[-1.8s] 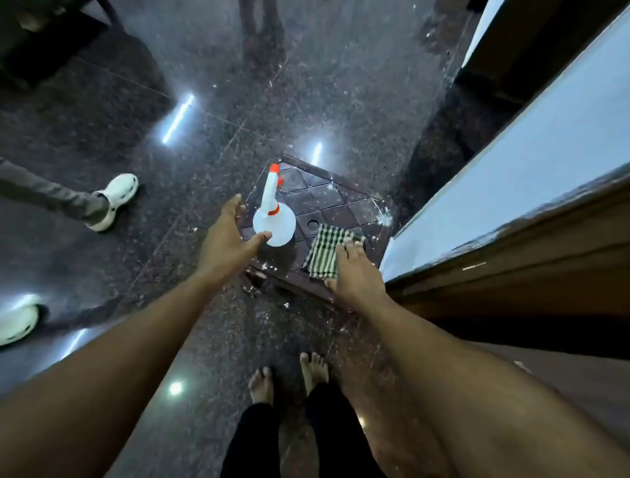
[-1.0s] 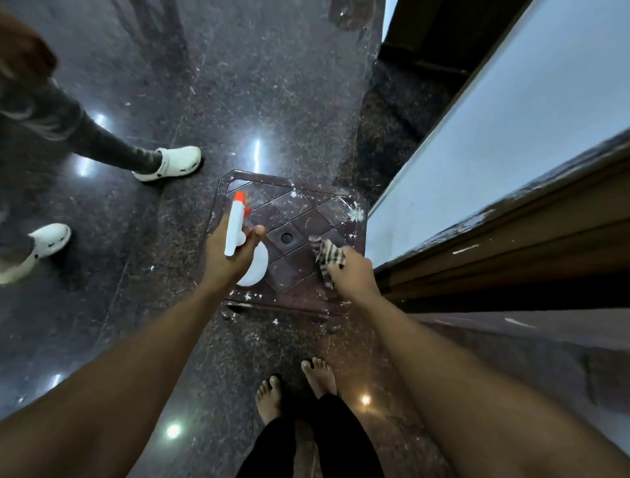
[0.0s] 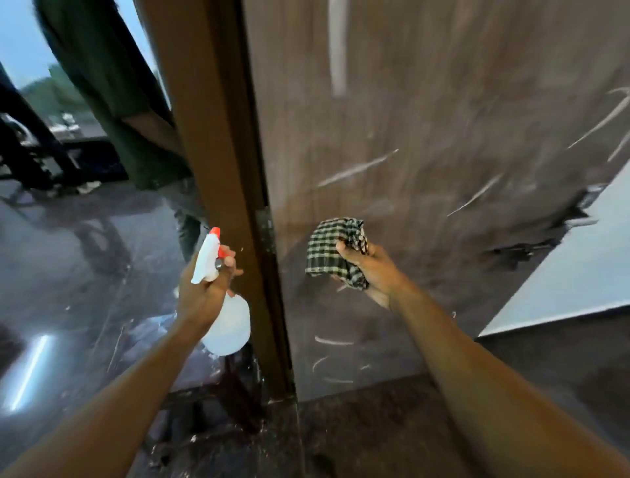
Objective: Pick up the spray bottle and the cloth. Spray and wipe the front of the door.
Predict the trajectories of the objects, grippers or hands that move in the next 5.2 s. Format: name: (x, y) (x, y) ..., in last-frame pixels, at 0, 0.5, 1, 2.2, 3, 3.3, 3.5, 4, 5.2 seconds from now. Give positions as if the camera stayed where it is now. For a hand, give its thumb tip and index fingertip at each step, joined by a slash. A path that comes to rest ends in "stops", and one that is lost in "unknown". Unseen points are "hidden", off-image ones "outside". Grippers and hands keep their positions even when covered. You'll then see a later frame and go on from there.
white spray bottle with red nozzle: (224, 309) (351, 132) hidden hidden hidden hidden hidden hidden hidden
green checkered cloth: (336, 252) outside hidden hidden hidden hidden hidden hidden hidden
left hand: (230, 259)/(223, 234) outside unknown
right hand: (337, 250)/(332, 245) outside unknown

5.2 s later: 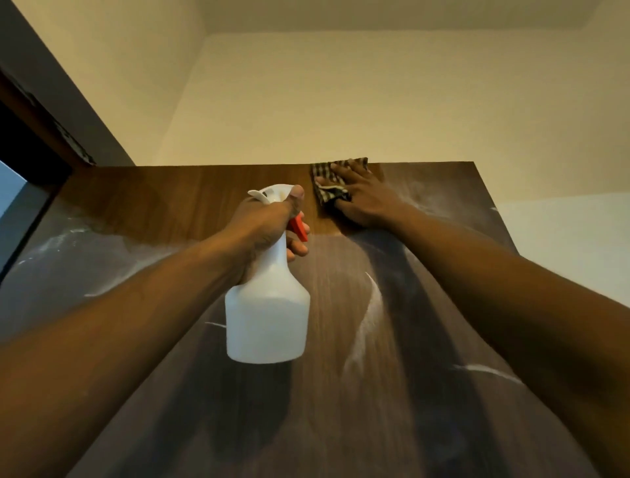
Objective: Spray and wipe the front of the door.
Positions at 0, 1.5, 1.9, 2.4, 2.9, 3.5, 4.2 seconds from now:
white spray bottle with red nozzle: (268, 292) (427, 338) (457, 390) (429, 406) (399, 431) (288, 434) (210, 443)
green checkered cloth: (338, 180) (459, 189) (505, 216) (502, 231) (494, 258) (442, 259) (369, 245)
left hand: (301, 183)/(305, 216) (475, 229)/(438, 254) (481, 262)/(476, 290) (453, 274)/(444, 291) (416, 287)/(416, 315) (321, 290)/(313, 303) (268, 299)/(244, 294)
right hand: (333, 196)/(327, 170) (447, 207)/(448, 178) (489, 235)/(494, 204) (484, 251)/(483, 217) (478, 283)/(473, 246) (424, 282)/(427, 245) (348, 273)/(351, 237)

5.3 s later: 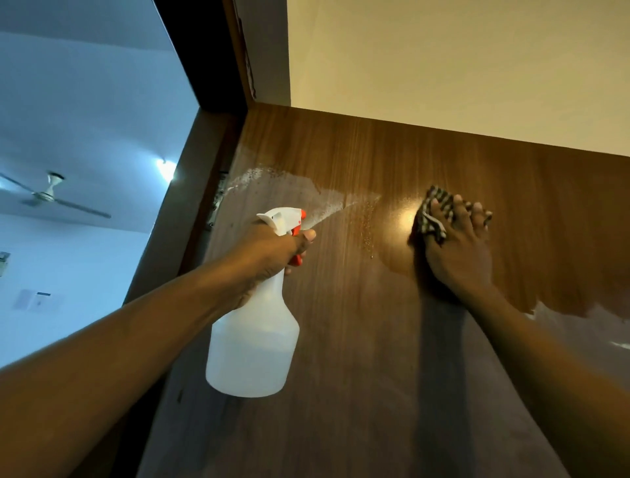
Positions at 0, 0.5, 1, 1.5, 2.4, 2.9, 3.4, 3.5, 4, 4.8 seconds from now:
white spray bottle with red nozzle: (258, 317) (226, 322) (140, 320) (72, 298) (81, 385) (131, 408) (188, 440) (212, 448) (279, 456) (394, 446)
green checkered cloth: (445, 214) (382, 234) (309, 227) (201, 200) (274, 240) (327, 319) (368, 327) (434, 310) (422, 350) (512, 285)
left hand: (313, 226)/(301, 224) (273, 223)/(264, 230) (195, 218)/(189, 226) (130, 191)/(128, 205) (159, 261)/(160, 274) (201, 290)/(205, 293) (257, 321)/(250, 310) (284, 335)/(267, 312) (338, 348)/(321, 337) (438, 338)/(409, 323)
right hand: (427, 232)/(436, 200) (371, 258)/(370, 225) (305, 258)/(298, 221) (183, 233)/(179, 196) (244, 263)/(264, 225) (307, 354)/(310, 305) (350, 353)/(352, 310) (418, 330)/(423, 292) (411, 385)/(404, 332) (482, 300)/(495, 263)

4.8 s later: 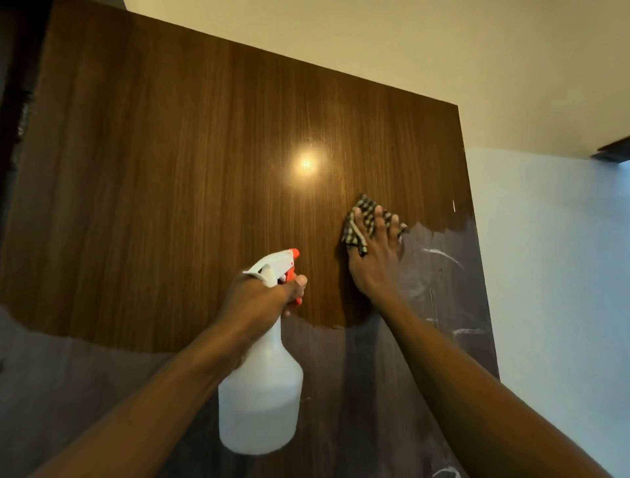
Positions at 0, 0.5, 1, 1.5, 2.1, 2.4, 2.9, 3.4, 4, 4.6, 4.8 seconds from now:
white spray bottle with red nozzle: (263, 367) (315, 375) (405, 373) (441, 382) (478, 472) outside outside outside outside outside outside
green checkered cloth: (370, 226) (390, 232) (460, 228) (474, 235) (479, 331) (483, 334) (449, 328) (426, 358) (369, 335) (307, 309) (248, 367)
left hand: (298, 273)/(281, 265) (346, 281)/(334, 282) (422, 289)/(393, 280) (457, 298)/(420, 286) (484, 382)/(439, 354) (467, 400)/(424, 383) (410, 379)/(375, 373) (356, 417)/(332, 410) (259, 412)/(246, 412) (163, 421)/(149, 409) (144, 420)/(132, 408)
right hand: (348, 241)/(359, 209) (370, 249)/(378, 217) (442, 241)/(452, 214) (457, 247)/(466, 220) (464, 357)/(463, 321) (466, 355)/(467, 320) (433, 353)/(435, 314) (412, 386)/(413, 343) (349, 361)/(355, 321) (280, 335)/(294, 295) (234, 406)/(226, 354)

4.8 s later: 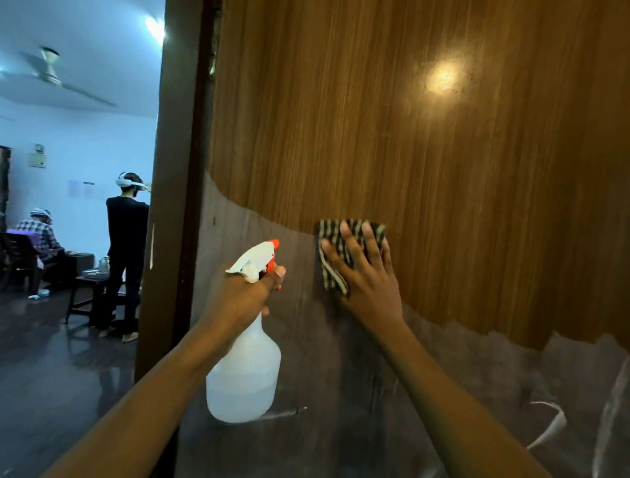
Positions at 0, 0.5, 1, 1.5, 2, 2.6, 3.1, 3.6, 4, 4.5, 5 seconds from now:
white spray bottle with red nozzle: (247, 347) (192, 380) (103, 354) (54, 354) (86, 387) (141, 430) (200, 415) (274, 455) (338, 475) (370, 442) (410, 426)
green checkered cloth: (349, 253) (299, 253) (227, 220) (192, 173) (240, 264) (279, 289) (342, 291) (411, 315) (438, 372) (428, 369) (465, 355)
left hand: (278, 263)/(269, 257) (229, 288)/(215, 273) (154, 268)/(151, 245) (117, 272)/(95, 255) (139, 304)/(138, 278) (187, 345)/(183, 323) (241, 337)/(234, 318) (313, 371)/(301, 351) (368, 388)/(347, 366) (395, 365)/(375, 347) (435, 352)/(414, 335)
right hand: (336, 281)/(333, 240) (282, 278)/(284, 239) (208, 242)/(210, 203) (170, 201)/(176, 161) (211, 287)/(228, 248) (251, 307)/(263, 271) (315, 307)/(331, 274) (382, 329)/(403, 296) (413, 391)/(428, 351) (401, 390)/(415, 350) (441, 371)/(446, 334)

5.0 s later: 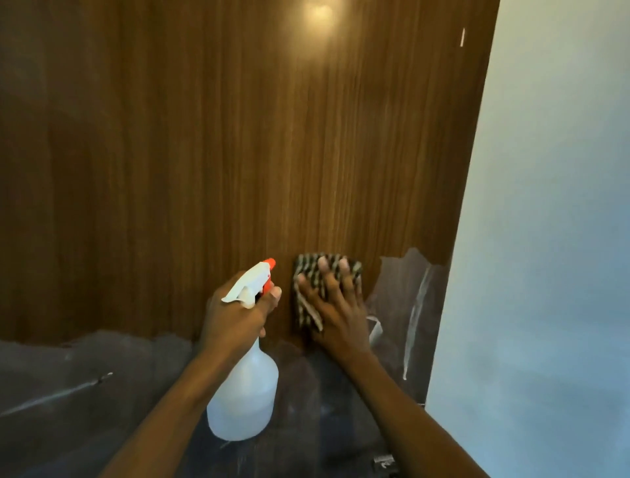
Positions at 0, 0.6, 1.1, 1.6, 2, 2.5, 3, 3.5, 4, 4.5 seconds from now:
white spray bottle with red nozzle: (247, 363) (340, 367) (409, 388) outside outside outside outside outside outside outside
green checkered cloth: (325, 288) (375, 276) (435, 255) (451, 329) (430, 392) (375, 387) (280, 395) (225, 374) (222, 348) (185, 381)
left hand: (277, 285)/(261, 271) (356, 289)/(333, 277) (416, 314)/(406, 297) (426, 408)/(391, 387) (385, 439)/(370, 421) (327, 440)/(301, 417) (251, 450)/(233, 437) (162, 445)/(144, 428) (95, 470)/(74, 457) outside
right hand: (304, 307)/(306, 269) (355, 297)/(359, 261) (408, 274)/(417, 242) (430, 344)/(446, 314) (411, 418)/(412, 381) (357, 414)/(357, 378) (270, 418)/(262, 382) (206, 402)/(204, 364) (195, 372)/(205, 332) (158, 408)/(169, 365)

